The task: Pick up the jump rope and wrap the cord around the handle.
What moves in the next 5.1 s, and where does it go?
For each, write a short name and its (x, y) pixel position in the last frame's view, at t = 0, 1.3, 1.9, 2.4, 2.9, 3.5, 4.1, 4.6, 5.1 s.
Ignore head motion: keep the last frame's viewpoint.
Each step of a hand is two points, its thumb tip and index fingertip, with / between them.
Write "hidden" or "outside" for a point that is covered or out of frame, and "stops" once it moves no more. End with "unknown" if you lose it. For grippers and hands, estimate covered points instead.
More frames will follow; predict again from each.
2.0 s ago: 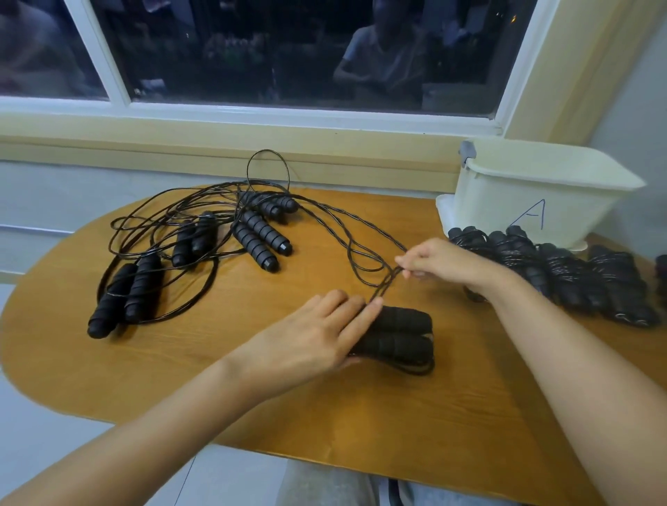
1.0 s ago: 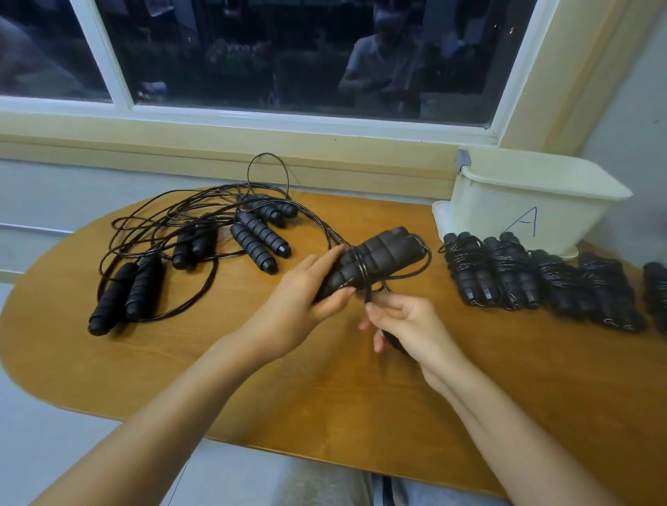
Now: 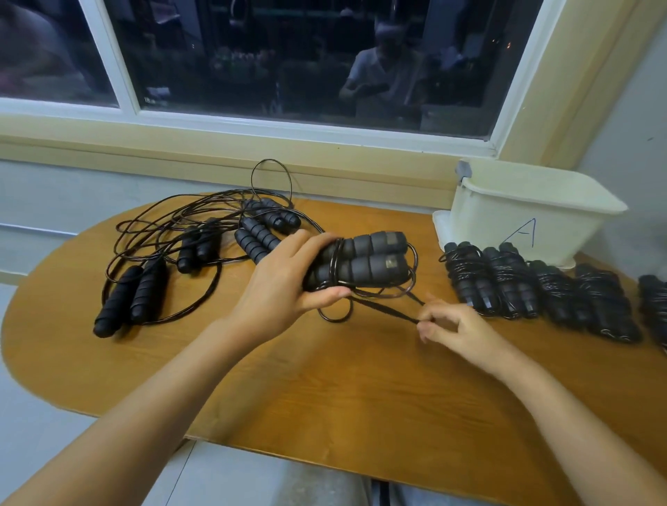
black jump rope with foam handles: (352, 262) (351, 258) (359, 262) (318, 232) (373, 315) (348, 261) (369, 267) (364, 281) (417, 261)
left hand: (352, 284)/(338, 235) (363, 283)/(329, 237) (368, 283)/(336, 244) (327, 252)/(300, 216) (372, 336)/(359, 282) (354, 284)/(320, 248) (370, 267)/(359, 282) (347, 221)/(357, 280) (397, 279)/(396, 249)
right hand: (408, 325)/(416, 343) (385, 321)/(373, 311) (377, 339)/(376, 321) (426, 311)/(433, 325) (404, 237)/(418, 258) (381, 268)/(369, 287) (364, 293)/(368, 290) (376, 301)/(377, 253) (420, 265)/(420, 258)

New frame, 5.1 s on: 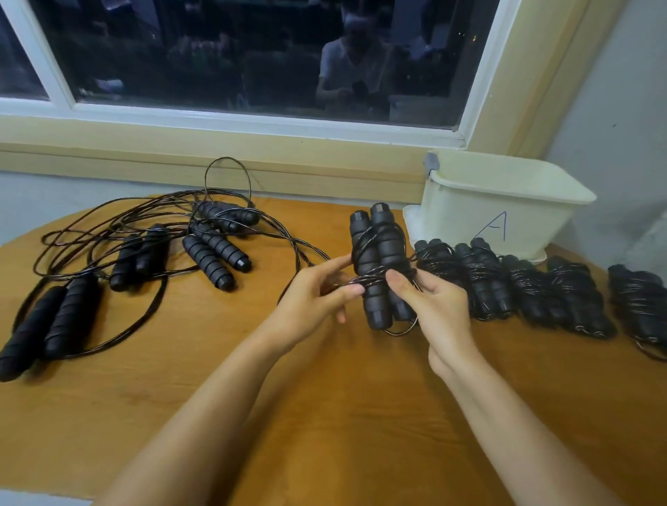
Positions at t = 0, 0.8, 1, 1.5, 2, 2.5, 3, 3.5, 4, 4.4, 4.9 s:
black jump rope with foam handles: (381, 267) (367, 271) (366, 271) (378, 272) (370, 272) (362, 276) (374, 283) (368, 278) (381, 277) (368, 278) (361, 287)
left hand: (360, 288)/(359, 253) (362, 282)/(355, 267) (363, 284)/(356, 268) (364, 282)/(365, 262) (359, 280)/(361, 266) (364, 282)/(358, 274) (360, 286)/(365, 280) (365, 285)/(356, 273) (368, 287)/(368, 271) (360, 281)/(347, 260) (357, 284)/(354, 274)
right hand: (384, 272)/(384, 263) (390, 279)/(387, 260) (348, 303)/(383, 260) (374, 291)/(385, 252) (371, 298)/(385, 257) (373, 294)/(382, 255) (396, 285)/(394, 256) (357, 307)/(387, 259) (369, 304)/(398, 257) (361, 302)/(384, 259) (357, 303)/(377, 260)

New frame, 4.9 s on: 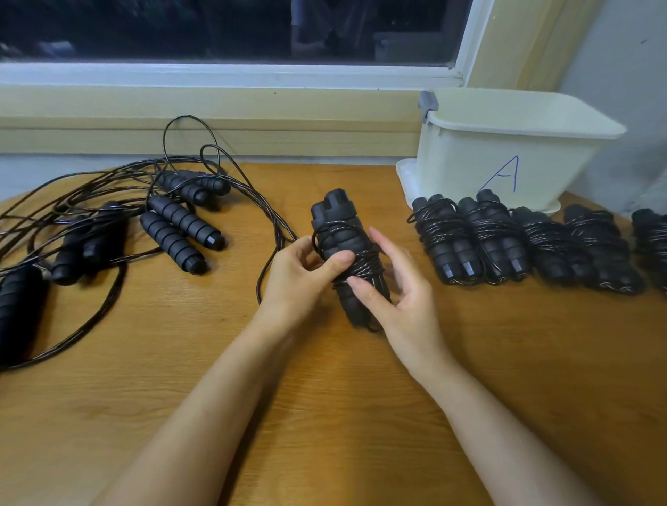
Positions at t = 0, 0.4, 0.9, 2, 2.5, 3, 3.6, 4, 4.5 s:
black jump rope with foam handles: (351, 259) (361, 256) (357, 257) (357, 257) (349, 262) (358, 257) (355, 256) (375, 249) (367, 255)
left hand: (346, 256)/(342, 244) (342, 253)/(342, 238) (353, 253)/(337, 235) (349, 252)/(343, 227) (346, 248)/(333, 240) (331, 243)/(327, 225) (347, 250)/(327, 230) (362, 266)/(351, 228) (348, 254)/(338, 227)
right hand: (348, 279)/(369, 224) (378, 264)/(384, 223) (377, 263)/(375, 228) (349, 280)/(371, 222) (344, 287)/(364, 227) (371, 271)/(376, 226) (345, 281)/(373, 224) (341, 287)/(393, 227) (348, 283)/(381, 221)

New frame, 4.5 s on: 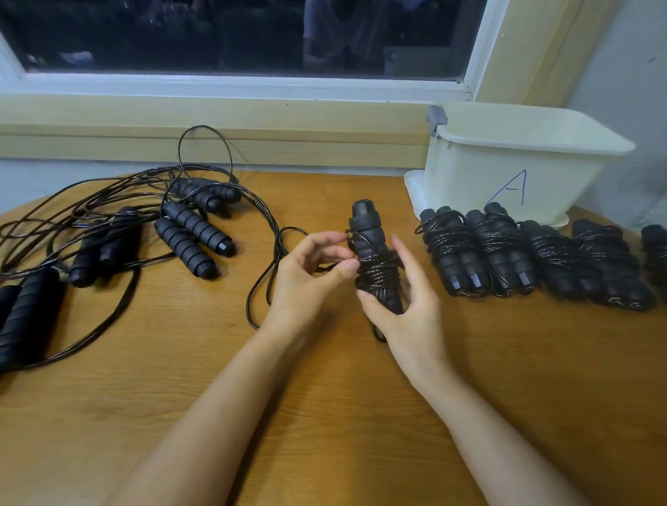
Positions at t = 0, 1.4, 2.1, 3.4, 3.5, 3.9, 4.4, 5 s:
left hand: (357, 264)/(348, 237) (349, 261)/(346, 244) (370, 270)/(350, 250) (358, 264)/(349, 237) (357, 262)/(347, 238) (348, 260)/(343, 235) (349, 258)/(338, 236) (358, 261)/(340, 240)
right hand: (356, 292)/(390, 232) (385, 274)/(393, 240) (339, 312)/(402, 234) (357, 292)/(377, 237) (359, 292)/(377, 236) (370, 285)/(388, 232) (388, 268)/(390, 236) (351, 289)/(384, 233)

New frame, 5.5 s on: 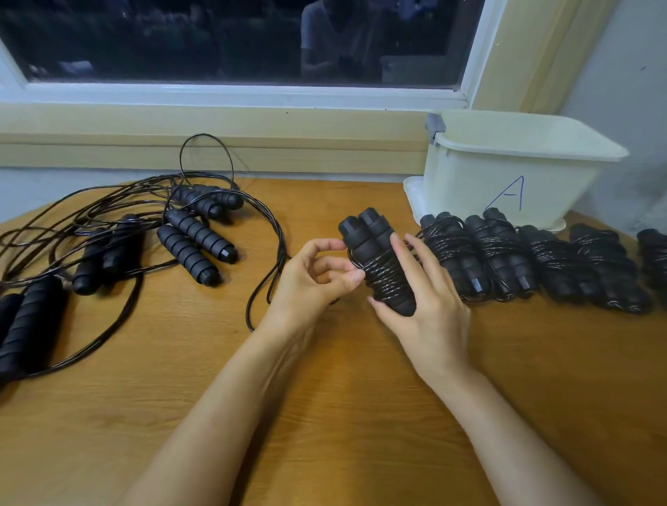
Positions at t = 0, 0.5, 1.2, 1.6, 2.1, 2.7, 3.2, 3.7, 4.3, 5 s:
black jump rope with foam handles: (378, 263) (368, 276) (371, 278) (373, 277) (367, 276) (363, 276) (370, 271) (384, 269) (370, 274) (381, 271)
left hand: (362, 273)/(349, 244) (365, 273)/(350, 236) (361, 277)/(346, 236) (358, 274)/(350, 237) (355, 266)/(340, 245) (365, 272)/(338, 258) (364, 268)/(347, 254) (385, 290)/(371, 277) (353, 256)/(348, 273) (382, 279)/(366, 279)
right hand: (371, 296)/(398, 234) (357, 312)/(376, 247) (359, 304)/(376, 246) (372, 304)/(382, 246) (373, 279)/(389, 234) (349, 316)/(358, 243) (362, 307)/(368, 245) (373, 303)/(382, 246) (370, 307)/(370, 251) (364, 304)/(387, 236)

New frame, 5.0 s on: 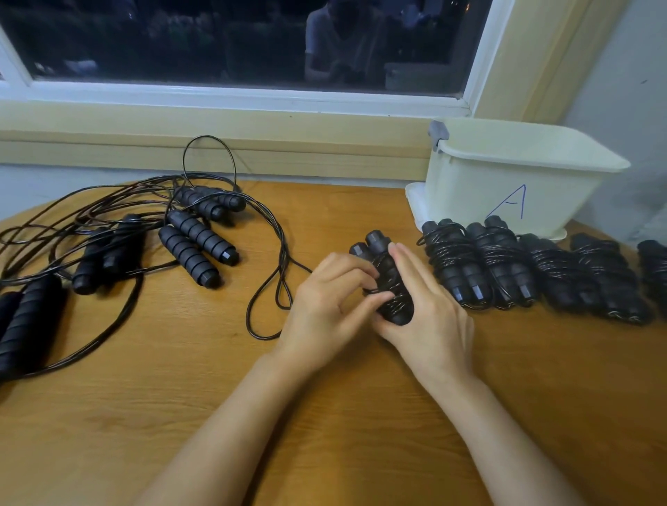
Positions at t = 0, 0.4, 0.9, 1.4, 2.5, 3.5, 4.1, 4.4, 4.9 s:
black jump rope with foam handles: (384, 276) (372, 280) (352, 294) (353, 302) (360, 296) (347, 303) (339, 320) (373, 303) (388, 284)
left hand: (384, 285)/(369, 285) (340, 245)/(338, 267) (326, 242)/(333, 258) (331, 244)/(351, 270) (337, 245)/(355, 251) (335, 243)/(349, 239) (348, 241)/(342, 266) (405, 285)/(383, 302) (402, 284)/(379, 307)
right hand: (366, 310)/(390, 242) (368, 319)/(375, 253) (352, 326)/(362, 258) (352, 334)/(360, 260) (351, 339)/(366, 259) (331, 345)/(354, 263) (341, 367)/(369, 257) (352, 324)/(399, 240) (369, 311)/(405, 238)

